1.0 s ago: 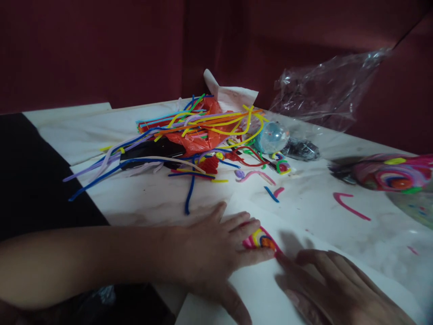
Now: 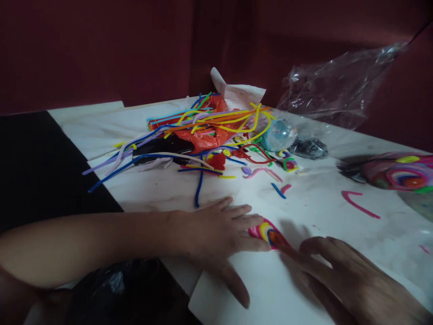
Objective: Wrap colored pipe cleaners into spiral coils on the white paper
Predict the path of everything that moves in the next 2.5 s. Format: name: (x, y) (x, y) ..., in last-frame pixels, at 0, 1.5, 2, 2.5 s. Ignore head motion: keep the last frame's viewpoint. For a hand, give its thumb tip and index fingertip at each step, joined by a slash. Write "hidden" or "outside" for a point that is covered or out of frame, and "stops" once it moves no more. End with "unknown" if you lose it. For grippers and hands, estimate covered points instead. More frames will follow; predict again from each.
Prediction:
right hand: (314, 275)/(281, 247) (356, 259)/(324, 229) (299, 261)/(278, 246) unknown

